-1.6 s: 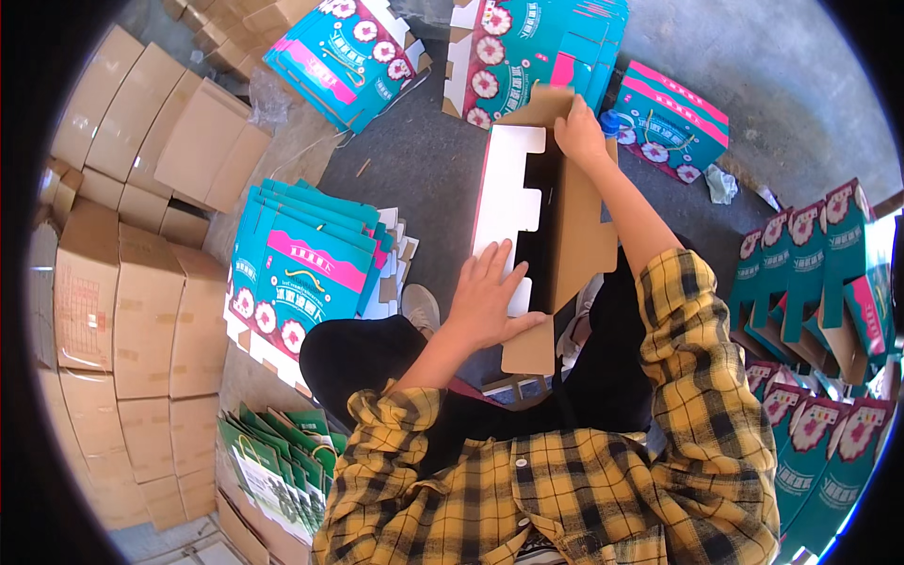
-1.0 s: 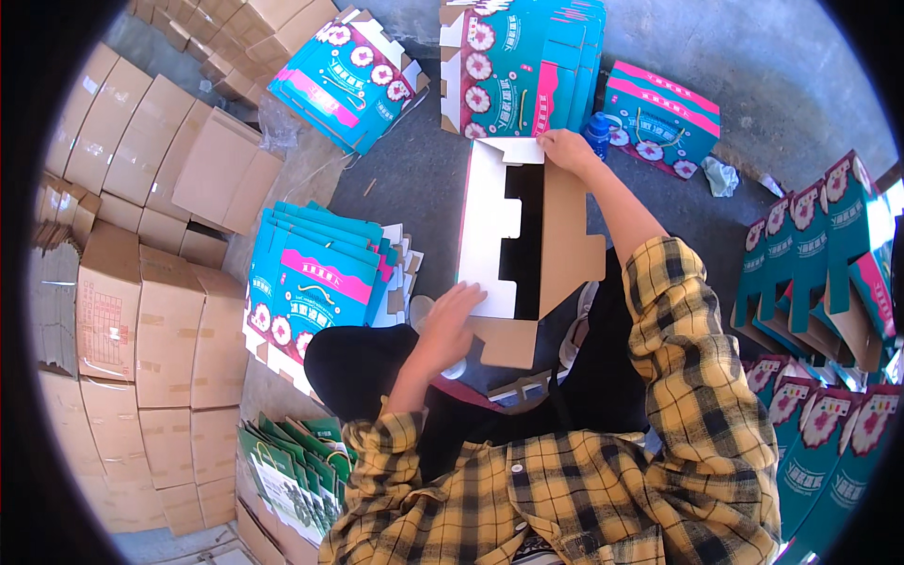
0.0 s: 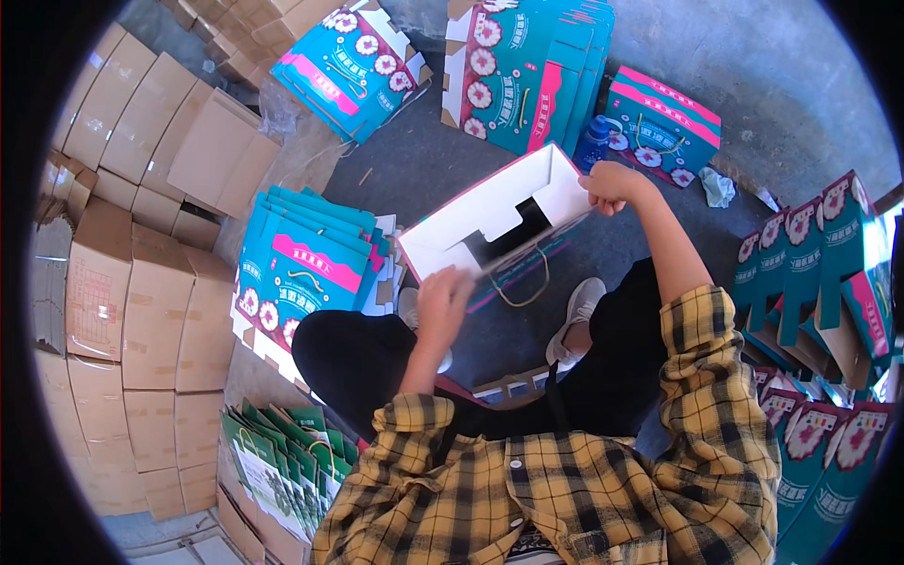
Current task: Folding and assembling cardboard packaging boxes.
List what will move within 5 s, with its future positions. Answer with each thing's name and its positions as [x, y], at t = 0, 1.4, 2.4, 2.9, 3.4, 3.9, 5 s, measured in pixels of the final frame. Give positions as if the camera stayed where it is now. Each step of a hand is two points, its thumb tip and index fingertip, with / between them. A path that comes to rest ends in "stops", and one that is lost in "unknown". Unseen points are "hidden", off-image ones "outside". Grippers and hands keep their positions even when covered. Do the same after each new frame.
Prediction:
teal and pink cardboard gift box: [497, 233] [489, 228] [484, 187] [515, 250] [500, 254] [508, 254] [504, 263]
left hand: [469, 282]/[462, 262] [470, 257]/[442, 235] [382, 249]/[399, 235] [418, 260]/[427, 255] [456, 262]/[441, 267] [454, 270]/[441, 269] [420, 288]/[422, 276]
right hand: [589, 179]/[599, 196] [547, 204]/[549, 189] [604, 138]/[585, 156] [575, 189]/[582, 209] [533, 199]/[541, 197] [554, 162]/[563, 175] [560, 238]/[545, 197]

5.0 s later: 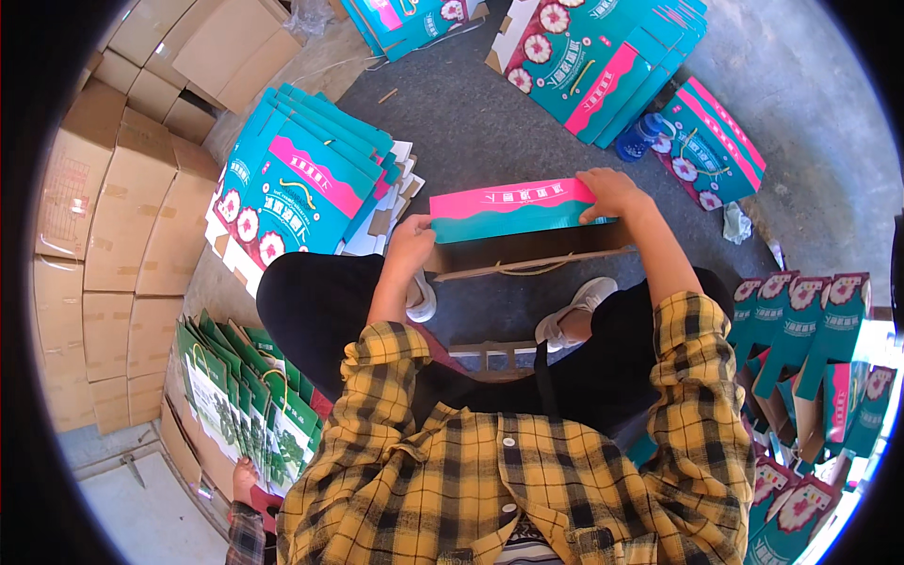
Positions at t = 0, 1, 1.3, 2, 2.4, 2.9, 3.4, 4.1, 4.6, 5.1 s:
teal and pink cardboard gift box: [523, 226] [525, 221] [529, 223] [535, 222] [566, 185] [839, 287] [860, 340] [873, 370] [874, 344] [874, 344]
left hand: [427, 228]/[431, 215] [473, 241]/[429, 198] [470, 241]/[427, 197] [478, 237]/[468, 232] [490, 200]/[475, 181] [816, 232]/[822, 196] [849, 291]/[868, 256] [684, 259]/[718, 225] [464, 234]/[458, 185] [328, 220]/[299, 178]
right hand: [586, 218]/[582, 172] [590, 209]/[587, 164] [622, 179]/[625, 188] [601, 232]/[608, 235] [654, 189]/[674, 167] [844, 387]/[857, 397] [846, 412]/[852, 438] unknown

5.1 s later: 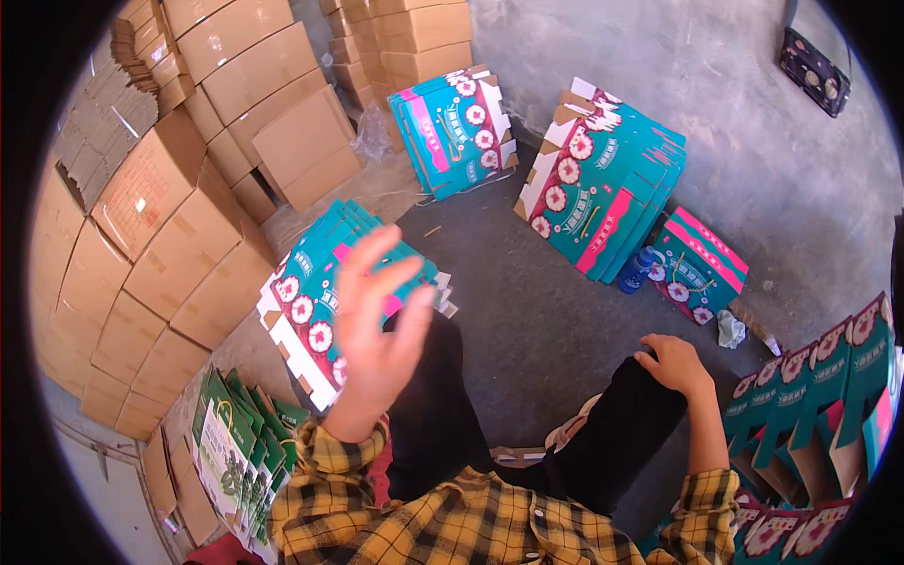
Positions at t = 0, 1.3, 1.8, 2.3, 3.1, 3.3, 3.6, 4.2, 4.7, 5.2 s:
teal and pink cardboard gift box: [314, 304] [314, 304] [314, 304] [314, 304] [314, 304] [261, 317] [265, 310] [343, 227] [516, 264] [529, 302]
left hand: [421, 289]/[414, 263] outside/[566, 548] unknown
right hand: [641, 353]/[647, 335] [628, 338]/[634, 326] [630, 341]/[635, 329] [632, 340]/[637, 327] [657, 344]/[659, 333] [656, 343]/[659, 332] [656, 344]/[659, 333] [660, 349]/[664, 337] [665, 355]/[670, 341] [648, 300]/[648, 285]

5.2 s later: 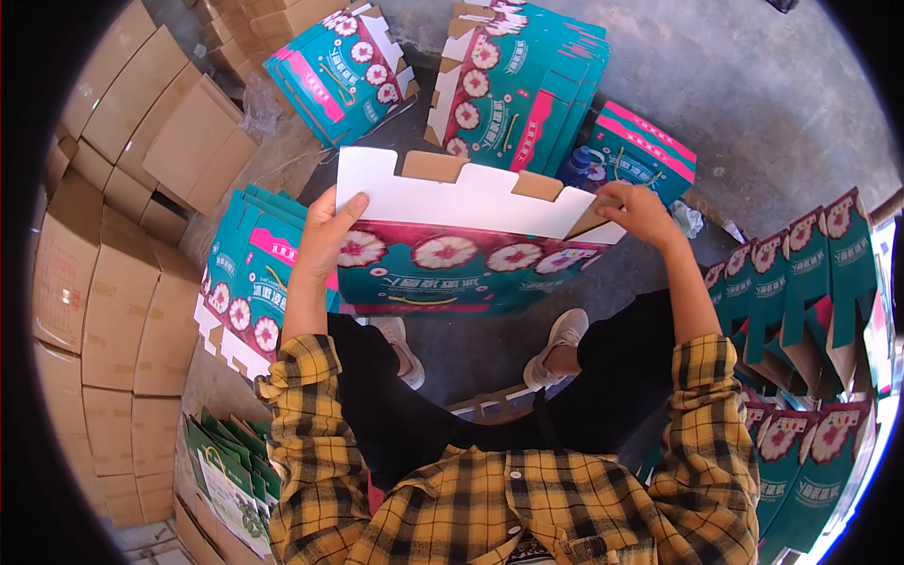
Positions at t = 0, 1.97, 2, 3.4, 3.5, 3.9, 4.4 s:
teal and pink cardboard gift box: [466, 237] [524, 228] [526, 230] [544, 237] [544, 237] [520, 236] [496, 252]
left hand: [363, 191]/[369, 178] [452, 293]/[462, 245] [457, 298]/[472, 254] [554, 325]/[550, 293] [565, 328]/[557, 295] [514, 332]/[517, 300] [466, 304]/[454, 279]
right hand: [602, 210]/[599, 193] [553, 185]/[552, 188] [557, 183]/[555, 185] [572, 199]/[577, 199] [570, 198]/[576, 198] [607, 155]/[607, 157] [568, 187]/[559, 205]

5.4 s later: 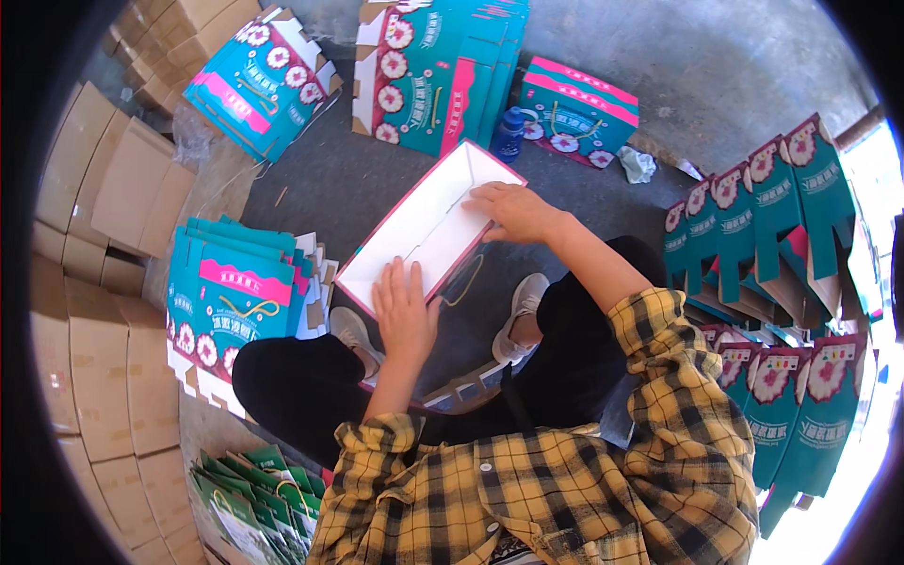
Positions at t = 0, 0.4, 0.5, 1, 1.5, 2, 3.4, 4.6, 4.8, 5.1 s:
teal and pink cardboard gift box: [431, 233] [428, 231] [432, 226] [432, 243] [429, 225] [533, 199] stops
blue water bottle with tethered cap: [508, 136] [508, 136] [508, 136] [507, 139] [536, 105] [530, 260] [576, 287] [675, 299] [723, 368] [766, 424]
left hand: [435, 297]/[414, 263] [445, 304]/[419, 262] [448, 304]/[420, 262] [439, 310]/[418, 274] [443, 293]/[413, 254] [558, 288]/[536, 179] [625, 337]/[590, 200] [86, 298]/[676, 187] unknown
right hand: [488, 231]/[470, 202] [545, 131]/[548, 129] [548, 126]/[552, 125] [527, 125]/[532, 119] [560, 87]/[570, 88] [586, 205]/[600, 193] [557, 343]/[616, 238] [604, 317]/[680, 194] [663, 339]/[750, 220] [765, 383]/[878, 345]

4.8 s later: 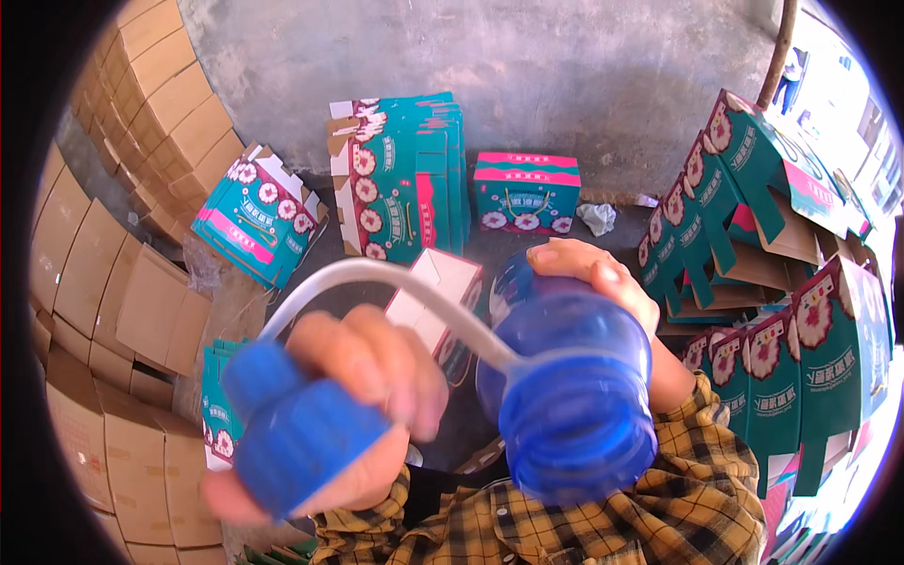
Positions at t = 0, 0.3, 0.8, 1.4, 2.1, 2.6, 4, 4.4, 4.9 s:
blue water bottle with tethered cap: [562, 374] [574, 419] [540, 515] outside outside [333, 460] [202, 506] [151, 531] [179, 538]
left hand: [194, 486]/[350, 381] outside/[289, 528] unknown
right hand: [545, 367]/[563, 259] [557, 374]/[595, 311] [632, 454]/[627, 424] unknown

